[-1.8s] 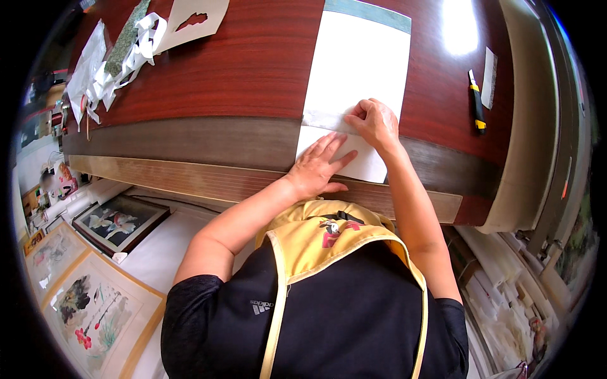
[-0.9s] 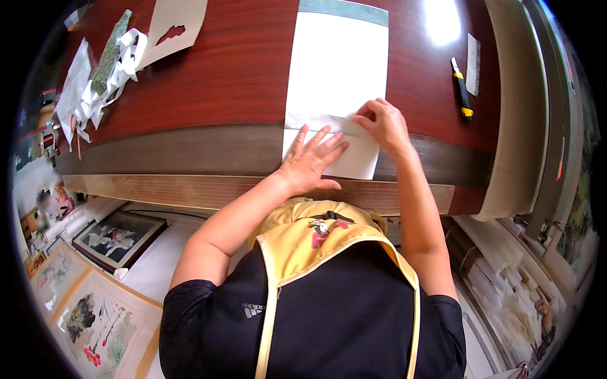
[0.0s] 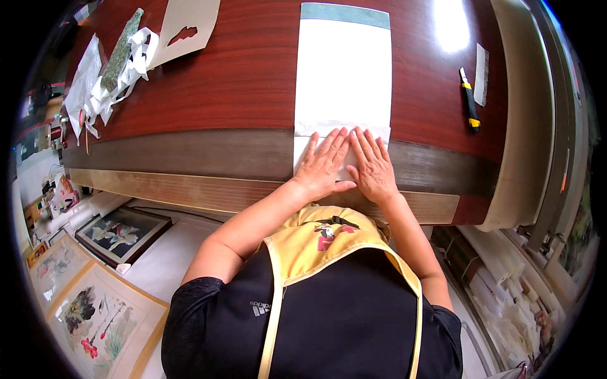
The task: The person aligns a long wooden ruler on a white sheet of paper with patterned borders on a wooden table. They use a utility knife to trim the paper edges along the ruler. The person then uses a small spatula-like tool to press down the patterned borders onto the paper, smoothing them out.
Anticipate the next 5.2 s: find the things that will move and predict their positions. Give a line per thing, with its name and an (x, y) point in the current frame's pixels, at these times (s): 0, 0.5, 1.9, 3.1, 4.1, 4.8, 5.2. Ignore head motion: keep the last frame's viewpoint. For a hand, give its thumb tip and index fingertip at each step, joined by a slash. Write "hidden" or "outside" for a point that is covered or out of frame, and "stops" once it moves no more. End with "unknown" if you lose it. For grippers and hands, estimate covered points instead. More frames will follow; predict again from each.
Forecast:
left hand: (351, 186)/(348, 137) (322, 174)/(307, 129) (353, 185)/(372, 165) (354, 184)/(371, 163) (335, 176)/(345, 139) (347, 171)/(351, 132) (317, 167)/(305, 124)
right hand: (347, 165)/(351, 134) (342, 170)/(352, 135) (375, 133)/(377, 128) (358, 130)/(363, 127) (359, 129)/(362, 125) (344, 168)/(360, 131) (351, 165)/(374, 130)

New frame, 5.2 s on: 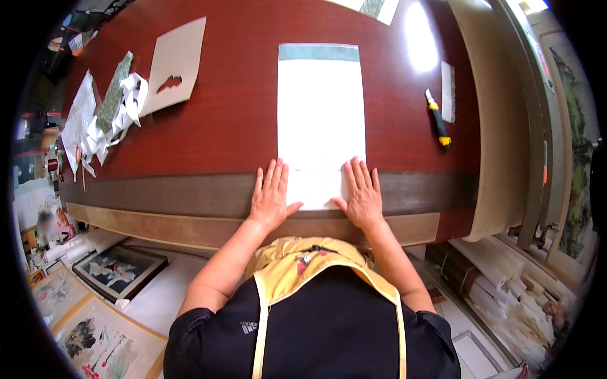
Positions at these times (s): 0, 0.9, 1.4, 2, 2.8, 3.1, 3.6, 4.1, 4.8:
white paper sheet with green patterned borders: (322, 121) (335, 137) (337, 128) (343, 135) stops
left hand: (300, 203)/(285, 164) (345, 127)/(344, 97) (347, 117)/(347, 89) (357, 122)/(353, 95) (338, 231)/(346, 202) (346, 235)/(363, 209) (434, 267)/(455, 256) (440, 249)/(454, 233) (429, 228)/(442, 224)
right hand: (331, 198)/(349, 163) (383, 104)/(383, 92) (370, 71)/(371, 62) (421, 180)/(423, 173) (393, 207)/(415, 194) (455, 270)/(463, 271) (528, 352)/(528, 356) unknown

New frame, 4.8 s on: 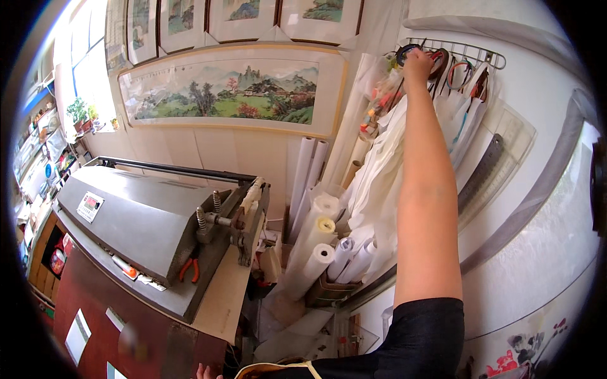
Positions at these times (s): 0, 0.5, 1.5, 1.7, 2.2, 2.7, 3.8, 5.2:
thin dark tape roll with blue core: (409, 55) (158, 310) hidden hidden hidden hidden hidden hidden
left hand: (217, 377)/(210, 368) (157, 333)/(178, 317) unknown
right hand: (402, 51)/(407, 50) (214, 313)/(196, 308) outside outside outside outside (255, 322)/(254, 319) outside

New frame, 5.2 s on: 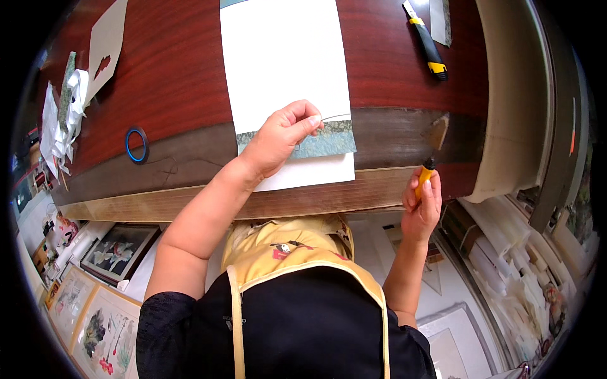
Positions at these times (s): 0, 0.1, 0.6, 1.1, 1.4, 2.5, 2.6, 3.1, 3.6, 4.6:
small spatula-like iron with yellow handle: (430, 163) (425, 157) (395, 123) (394, 120) (408, 126) (394, 159) (389, 158) (386, 152) (377, 154) (378, 153)
left hand: (320, 120)/(321, 126) (317, 121)/(317, 127) (332, 143)/(331, 149) (346, 155)/(343, 139) (331, 126)/(326, 128) (331, 119)/(325, 124) (331, 119)/(325, 124) (331, 123)/(325, 123) (333, 126)/(336, 115) (253, 125)/(242, 100)
right hand: (427, 181)/(419, 168) (422, 175)/(413, 163) (370, 141)/(382, 140) (356, 141)/(376, 138) (371, 140)/(391, 138) (393, 173)/(400, 167) (392, 172)/(398, 165) (391, 165)/(397, 163) (384, 163)/(389, 165) (386, 163)/(391, 163)

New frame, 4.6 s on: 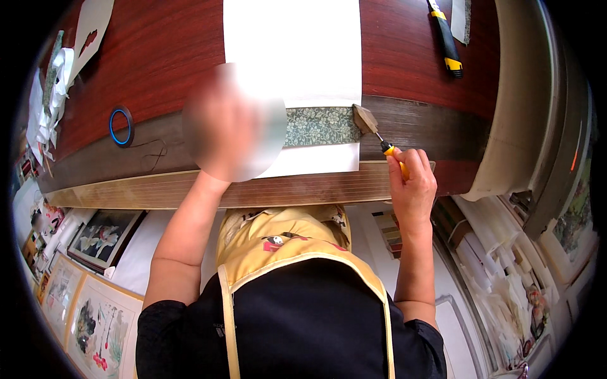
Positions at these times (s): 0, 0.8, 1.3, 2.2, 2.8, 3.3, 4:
small spatula-like iron with yellow handle: (385, 145) (370, 141) (342, 137) (341, 139) (298, 136) (302, 136) (278, 138)
left hand: (250, 106)/(240, 77) (255, 112)/(248, 114) (255, 111)/(248, 114) (235, 114)/(227, 117) (232, 114)/(224, 118) (228, 115)/(221, 118) unknown
right hand: (392, 156)/(398, 157) (378, 152)/(384, 151) (352, 149)/(358, 150) (352, 150)/(359, 149) (308, 146)/(316, 147) (311, 147)/(319, 148) (289, 147)/(297, 150)

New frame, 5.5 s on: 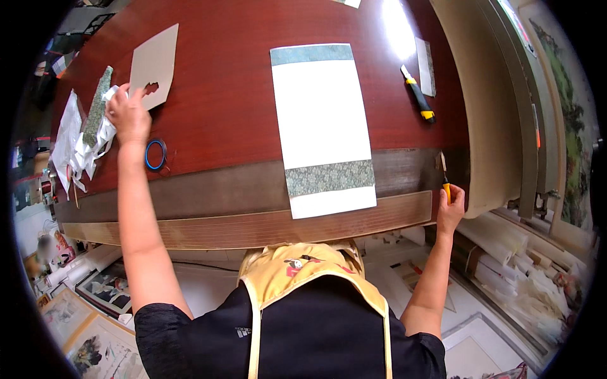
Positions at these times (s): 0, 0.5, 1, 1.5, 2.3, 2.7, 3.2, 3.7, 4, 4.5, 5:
white paper sheet with green patterned borders: (322, 128) (322, 128) (322, 128) (332, 121) (300, 115) (298, 112) (293, 116) (293, 144) (301, 140) (320, 149) (320, 149)
thin dark tape roll with blue core: (156, 154) (156, 154) (141, 138) (148, 137) stops
small spatula-like iron with yellow handle: (446, 183) (450, 182) (447, 177) (448, 188) (441, 193) (441, 196) (441, 196) (441, 196) (439, 194) (438, 242) hidden
left hand: (139, 104)/(137, 91) (237, 150)/(210, 128) (147, 141)/(135, 135) (352, 144)/(345, 109) (309, 155)/(316, 120) (294, 154)/(312, 125) (296, 142)/(306, 120) (296, 171)/(305, 144) (291, 166)/(304, 139) (326, 179)/(333, 148) (351, 227)/(366, 195)
right hand: (443, 189)/(450, 186) (446, 188)/(452, 185) (442, 182)/(448, 180) (447, 195)/(464, 194) (430, 200)/(441, 203) (414, 177)/(426, 167) (365, 128)/(363, 127) (410, 172)/(425, 169) (429, 200)/(439, 201) (434, 241)/(430, 239) (438, 187)/(433, 183)

